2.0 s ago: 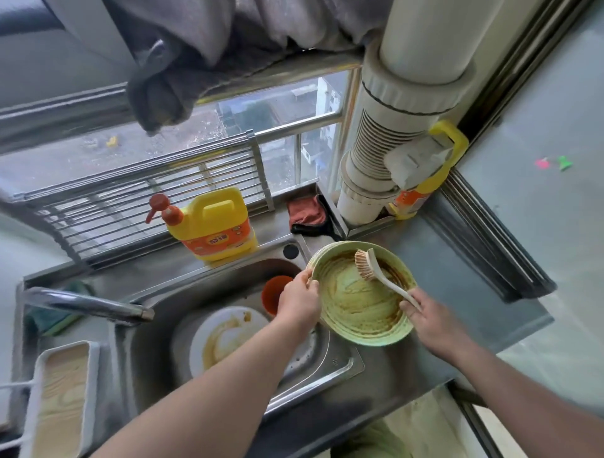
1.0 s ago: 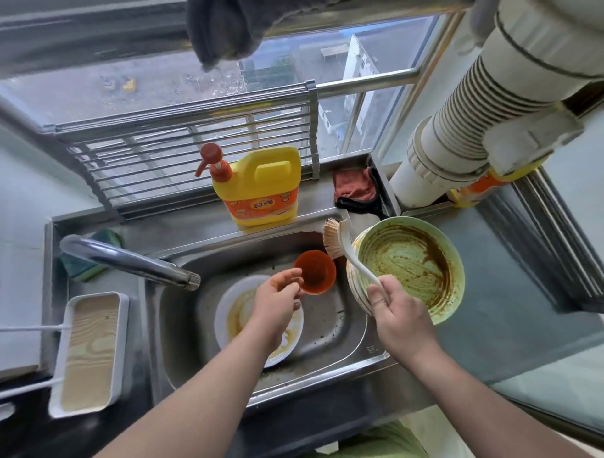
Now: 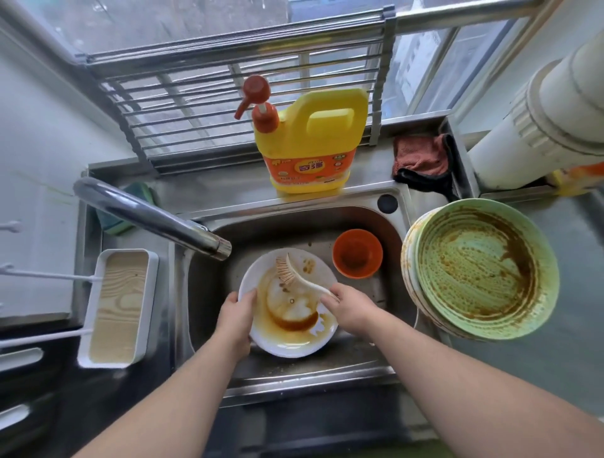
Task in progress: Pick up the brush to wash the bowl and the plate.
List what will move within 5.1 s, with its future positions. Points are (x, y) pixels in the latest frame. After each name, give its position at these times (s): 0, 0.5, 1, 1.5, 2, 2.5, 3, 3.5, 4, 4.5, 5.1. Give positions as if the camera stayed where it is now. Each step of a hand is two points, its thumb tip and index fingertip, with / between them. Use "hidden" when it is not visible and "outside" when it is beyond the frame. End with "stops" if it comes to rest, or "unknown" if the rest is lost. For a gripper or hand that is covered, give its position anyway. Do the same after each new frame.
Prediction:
white dish brush: (304, 281) (260, 306) (252, 320) (300, 312) (319, 289) (260, 281) (243, 311) (316, 280) (309, 328) (323, 326) (338, 254)
white plate: (289, 302) (255, 301) (261, 308) (276, 306) (274, 312) (295, 303) (272, 301) (275, 305) (264, 281) (264, 283) (293, 275)
left hand: (252, 292)/(254, 296) (210, 277)/(222, 273) (208, 287)/(221, 284) (210, 287)/(227, 284) (206, 285)/(223, 282) (226, 277)/(249, 279) (205, 276)/(233, 279) (225, 285)/(230, 271) (208, 267)/(227, 265) (215, 245)/(234, 255) (235, 244)/(256, 249)
right hand: (321, 294)/(320, 297) (285, 323)/(275, 306) (286, 341)/(272, 326) (335, 330)/(319, 313) (345, 300)/(337, 296) (289, 305)/(275, 290) (272, 324)/(256, 315) (330, 296)/(320, 287) (345, 350)/(330, 333) (352, 350)/(339, 332) (363, 280)/(350, 259)

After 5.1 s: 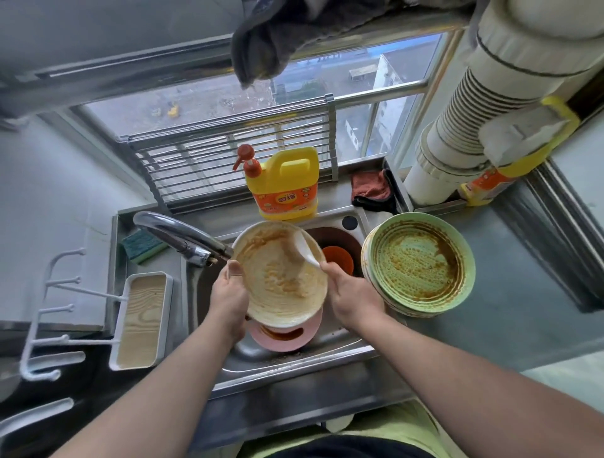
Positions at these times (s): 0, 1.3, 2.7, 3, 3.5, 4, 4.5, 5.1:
white dish brush: (310, 256) (306, 305) (298, 291) (254, 303) (254, 304) (249, 319) (282, 327) (275, 313)
white plate: (278, 274) (423, 264) stops
pink plate: (285, 330) (285, 330) (251, 285) (247, 301) (262, 292) (259, 294) (249, 282) (250, 275)
left hand: (235, 253)/(250, 258) (260, 322)/(259, 317) (234, 293)/(242, 290) (228, 295)/(236, 294) (232, 294)/(244, 291) (215, 302)/(223, 301) (214, 294)/(219, 293) (222, 285)/(230, 283)
right hand: (328, 272)/(319, 260) (335, 317)/(323, 313) (315, 294)/(317, 301) (275, 315)/(267, 308) (275, 314)/(267, 310) (273, 322)/(263, 319) (310, 326)/(302, 331) (297, 316)/(291, 320)

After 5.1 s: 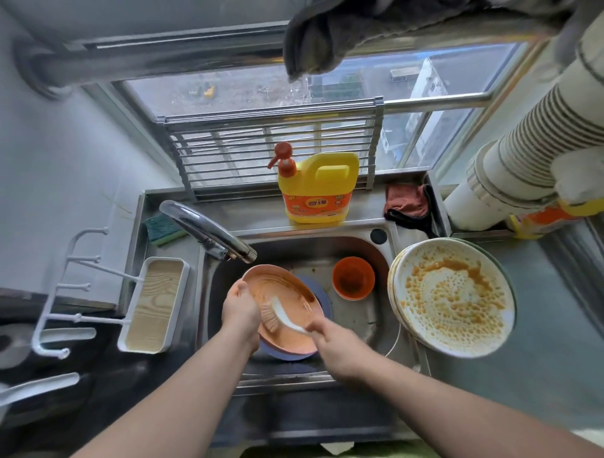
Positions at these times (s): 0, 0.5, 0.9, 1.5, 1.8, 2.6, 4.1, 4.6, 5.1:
white dish brush: (288, 322) (274, 293) (322, 314) (321, 327) (304, 280) (271, 326) (505, 284) (335, 300) (305, 298)
pink plate: (282, 310) (292, 308) (285, 310) (280, 293) (294, 310) (279, 297) (453, 296) (468, 296) (468, 296)
left hand: (238, 283)/(246, 281) (247, 293)/(255, 291) (244, 294)/(243, 284) (233, 273)/(242, 266) (249, 286)/(256, 281) (228, 274)/(236, 277) (404, 275)/(405, 265) (278, 311)/(276, 299) (259, 307)/(257, 307)
right hand: (311, 330)/(304, 332) (295, 303)/(286, 299) (350, 328)/(341, 327) (359, 346)/(345, 341) (325, 301)/(315, 290) (295, 341)/(286, 340) (516, 316)/(516, 316) (361, 319)/(370, 323) (319, 312)/(321, 317)

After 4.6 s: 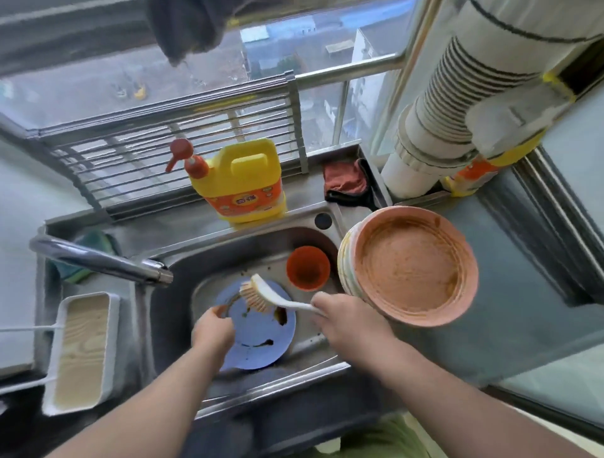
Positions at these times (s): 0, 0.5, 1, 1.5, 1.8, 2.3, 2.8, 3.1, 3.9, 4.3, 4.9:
white dish brush: (281, 301) (260, 300) (263, 289) (257, 292) (218, 308) (207, 320) (214, 330) (274, 307) (261, 307) (233, 309) (266, 299)
blue plate: (253, 324) (253, 324) (257, 322) (244, 314) (229, 313) (228, 328) (233, 327) (240, 323) (241, 320) (237, 319) (233, 313)
left hand: (230, 323)/(228, 310) (213, 322)/(212, 322) (225, 335)/(220, 330) (201, 299)/(212, 296) (186, 300)/(201, 297) (176, 310)/(192, 306) (182, 312)/(193, 302) (180, 306)/(190, 300) (176, 300)/(189, 297) (179, 299)/(190, 293) (168, 296)/(181, 289)
right hand: (312, 315)/(322, 318) (277, 312)/(280, 316) (278, 301)/(278, 308) (278, 295)/(288, 307) (247, 314)/(238, 312) (241, 334)/(234, 329) (244, 330)/(231, 336) (304, 316)/(296, 316) (287, 322)/(281, 315) (259, 321)/(254, 321) (288, 300)/(287, 304)

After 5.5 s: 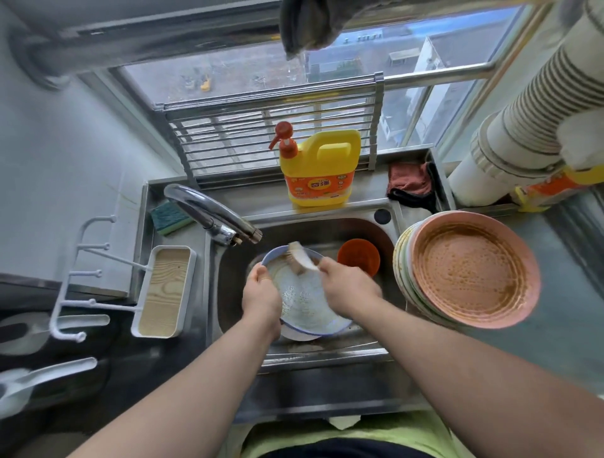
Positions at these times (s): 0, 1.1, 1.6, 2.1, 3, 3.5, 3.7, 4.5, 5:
white dish brush: (306, 262) (303, 258) (329, 269) (279, 273) (295, 269) (304, 321) (332, 264) (455, 231) (511, 235)
blue plate: (306, 290) (299, 295) (288, 275) (293, 290) (305, 287) (291, 274) (294, 276) (405, 259) (480, 268)
left hand: (257, 267)/(265, 261) (258, 265)/(267, 257) (258, 254)/(260, 241) (252, 260)/(259, 253) (265, 269)/(266, 264) (241, 261)/(247, 250) (249, 257)/(250, 247) (344, 234)/(347, 240) (385, 252)/(388, 244)
right hand: (329, 273)/(323, 275) (336, 267)/(313, 261) (346, 279)/(345, 282) (293, 289)/(293, 290) (306, 278)/(295, 280) (330, 328)/(326, 331) (347, 272)/(345, 281) (464, 260)/(470, 251) (521, 269)/(525, 260)

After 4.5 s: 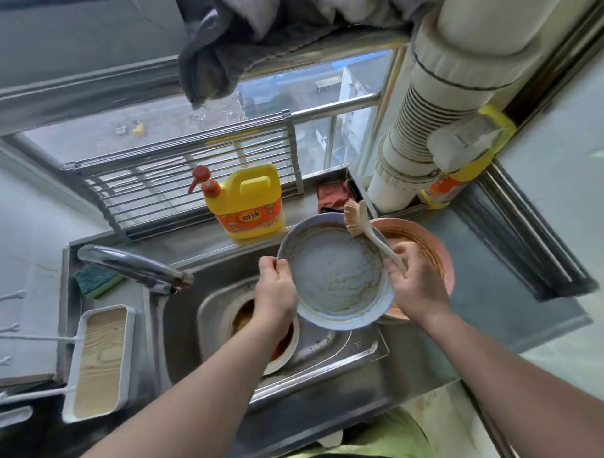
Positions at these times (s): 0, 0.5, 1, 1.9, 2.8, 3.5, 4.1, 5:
white dish brush: (375, 238) (418, 233) (278, 316) (239, 328) (255, 298) (277, 303) (236, 340) (281, 303)
blue plate: (337, 272) (403, 266) stops
cream bowl: (261, 332) (261, 332) (261, 332) (235, 320) (254, 315) (241, 312) (227, 304) (236, 311)
left hand: (280, 259)/(285, 264) (322, 268)/(325, 260) (230, 346)/(217, 341) (211, 302)/(209, 303) (210, 295)/(223, 294) (192, 299)/(199, 291) (183, 292)/(183, 284) (194, 288)/(195, 278)
right hand: (387, 261)/(391, 253) (432, 260)/(434, 252) (298, 324)/(294, 319) (257, 328)/(245, 331) (274, 301)/(265, 304) (295, 313)/(292, 316) (264, 350)/(254, 343) (302, 309)/(300, 312)

